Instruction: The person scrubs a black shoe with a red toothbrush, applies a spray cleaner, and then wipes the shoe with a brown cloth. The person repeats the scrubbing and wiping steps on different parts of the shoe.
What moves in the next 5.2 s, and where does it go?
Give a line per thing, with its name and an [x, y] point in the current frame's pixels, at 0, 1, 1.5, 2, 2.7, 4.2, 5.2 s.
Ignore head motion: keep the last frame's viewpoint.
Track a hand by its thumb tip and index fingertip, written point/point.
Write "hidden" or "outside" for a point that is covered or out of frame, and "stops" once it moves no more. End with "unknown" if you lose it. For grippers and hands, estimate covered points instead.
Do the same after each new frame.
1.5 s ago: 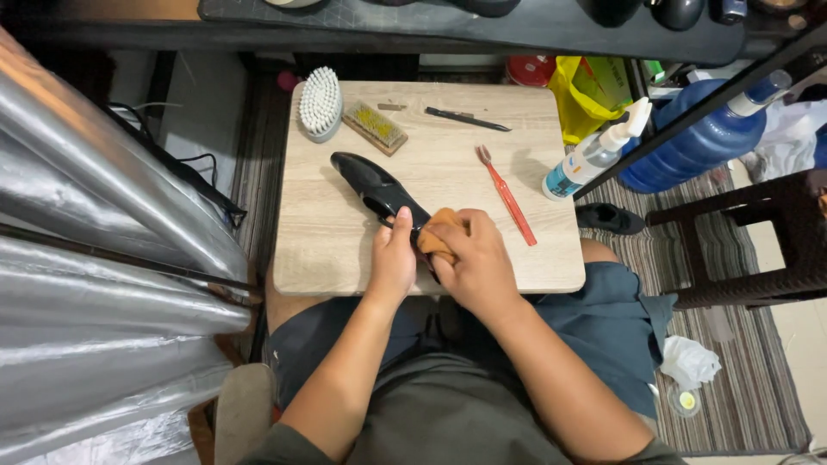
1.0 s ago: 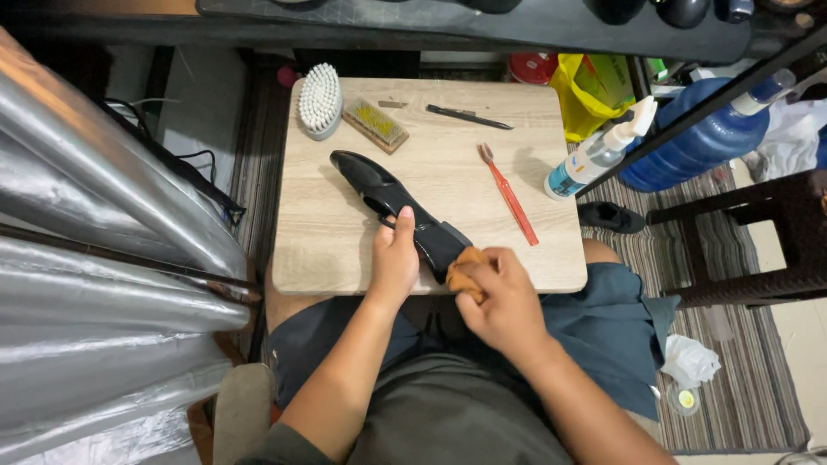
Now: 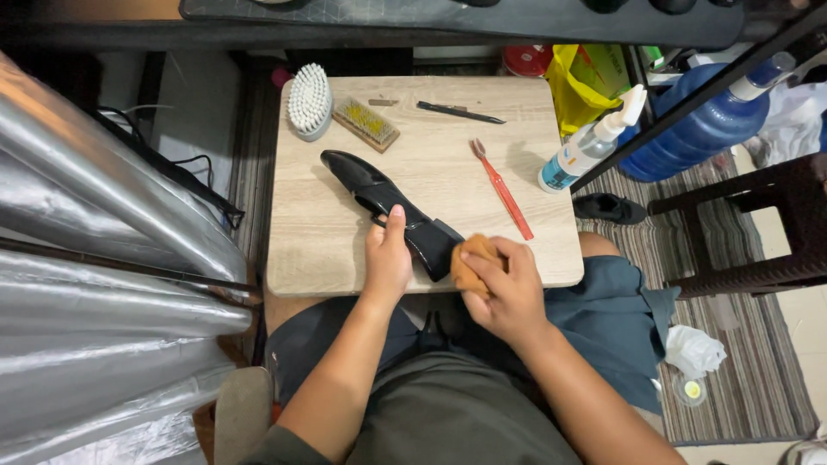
black patent strap shoe: [389, 209] [374, 217] [383, 218] [394, 220] [398, 215] [402, 225] [431, 266]
brown cloth: [473, 264] [413, 205] [425, 224] [464, 279] [483, 283] [457, 287] [433, 312]
left hand: [396, 216]/[407, 226] [397, 227]/[404, 222] [399, 232]/[403, 229] [401, 225]/[405, 224] [435, 252]/[437, 255] [425, 272]/[421, 297] [400, 339]/[419, 307]
right hand: [469, 275]/[461, 254] [425, 233]/[404, 201] [436, 246]/[417, 224] [469, 292]/[454, 275] [492, 301]/[473, 279] [458, 312]/[450, 280] [431, 343]/[425, 309]

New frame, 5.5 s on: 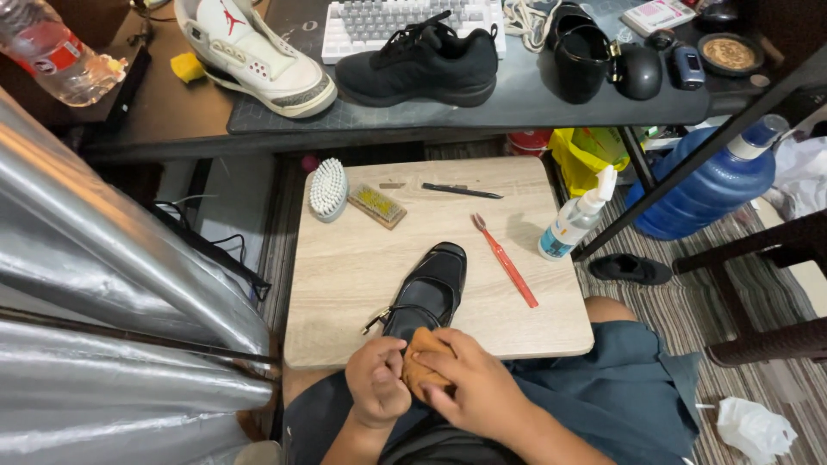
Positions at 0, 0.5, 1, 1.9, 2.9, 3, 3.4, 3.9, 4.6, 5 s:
brown cloth: [425, 360] [439, 319] [441, 330] [478, 294] [456, 332] [449, 338] [449, 331] [440, 331] [415, 354] [414, 356]
left hand: [380, 369]/[406, 342] [383, 373]/[410, 354] [379, 366]/[405, 350] [389, 367]/[409, 353] [436, 363]/[379, 306] [432, 365]/[384, 306] [429, 356]/[384, 303] [426, 358]/[383, 305] [421, 355]/[385, 308] [421, 353]/[386, 309]
right hand: [429, 388]/[417, 358] [451, 333]/[438, 309] [453, 352]/[439, 328] [487, 299]/[473, 277] [461, 341]/[453, 321] [456, 347]/[446, 328] [457, 341]/[442, 320] [446, 347]/[433, 324] [428, 365]/[411, 343] [425, 367]/[408, 347]

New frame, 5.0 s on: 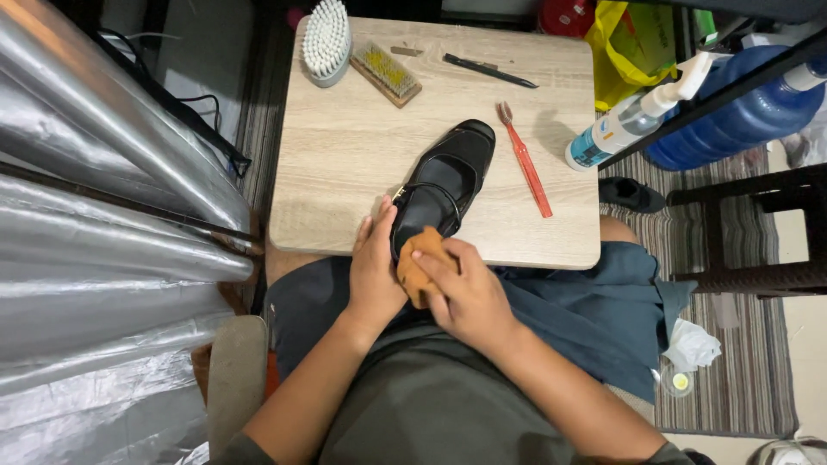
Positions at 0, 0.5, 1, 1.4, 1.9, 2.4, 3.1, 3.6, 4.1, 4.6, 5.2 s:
black patent strap shoe: [441, 191] [442, 192] [441, 193] [442, 190] [425, 190] [416, 189] [414, 196] [414, 202] [417, 210] [412, 217] [422, 220]
brown cloth: [421, 264] [428, 259] [443, 245] [428, 258] [489, 215] [469, 198] [466, 196] [468, 237] [498, 158] [528, 208] [500, 242]
left hand: [425, 260]/[392, 208] [422, 264]/[392, 204] [428, 266]/[392, 200] [427, 261]/[393, 199] [411, 228]/[359, 189] [392, 224]/[362, 217] [391, 226]/[362, 225] [387, 231]/[360, 227] [395, 241]/[364, 225] [375, 245]/[345, 216] [406, 239]/[424, 185]
right hand: [431, 277]/[416, 253] [440, 268]/[426, 245] [454, 257]/[439, 236] [442, 267]/[425, 247] [503, 222]/[497, 204] [480, 211]/[472, 180] [469, 210]/[454, 178] [490, 244]/[470, 229] [508, 184]/[493, 150] [540, 211]/[527, 183] [495, 250]/[510, 246]

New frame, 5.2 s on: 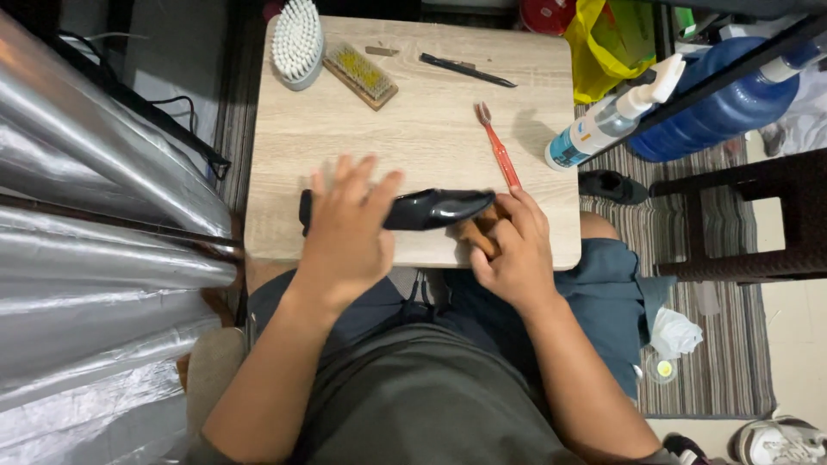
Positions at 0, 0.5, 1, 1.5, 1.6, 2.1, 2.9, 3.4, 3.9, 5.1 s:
black patent strap shoe: [398, 211] [423, 198] [432, 217] [439, 218] [443, 219] [443, 219] [445, 226] [446, 224] [443, 223] [439, 226]
brown cloth: [479, 231] [485, 238] [480, 245] [482, 248] [480, 258] [470, 258] [483, 225] [469, 261] [482, 211] [478, 210]
left hand: [383, 231]/[398, 175] [440, 204]/[444, 176] [462, 230]/[433, 174] [454, 258]/[428, 176] [456, 258]/[438, 180] [454, 263]/[445, 176] [449, 265]/[442, 187] stops
right hand: [475, 239]/[489, 235] [480, 221]/[486, 207] [475, 218]/[479, 208] [489, 213]/[488, 210] [481, 221]/[489, 210] [454, 226]/[480, 226] [480, 183]/[504, 192] [460, 223]/[497, 227] [479, 163]/[511, 175] [475, 161]/[508, 174]

